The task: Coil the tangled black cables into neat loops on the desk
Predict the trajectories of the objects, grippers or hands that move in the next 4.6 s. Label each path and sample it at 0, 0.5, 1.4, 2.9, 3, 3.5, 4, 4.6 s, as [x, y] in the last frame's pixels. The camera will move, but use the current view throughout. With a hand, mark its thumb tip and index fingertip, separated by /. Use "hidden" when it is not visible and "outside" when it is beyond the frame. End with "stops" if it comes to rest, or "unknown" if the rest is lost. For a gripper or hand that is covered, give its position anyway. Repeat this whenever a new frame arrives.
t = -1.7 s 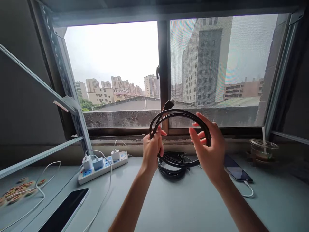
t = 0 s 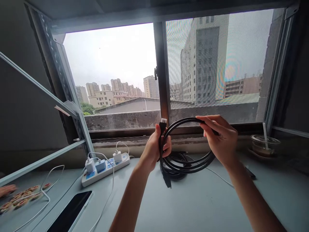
coiled black cable: [188, 146] [189, 147] [189, 152] [175, 144] [175, 147] [175, 159] [174, 164] [173, 163]
left hand: [160, 120]/[165, 138] [167, 126]/[174, 138] [175, 130]/[183, 146] [166, 135]/[156, 141] [167, 136]/[157, 142] [164, 158]/[163, 155] [166, 161]/[161, 160] [151, 158]/[153, 167]
right hand: [202, 124]/[195, 119] [200, 127]/[193, 122] [192, 127]/[187, 123] [185, 137]/[183, 124] [187, 142]/[183, 130] [181, 150]/[182, 148] [182, 153]/[183, 152] [186, 156]/[189, 159]

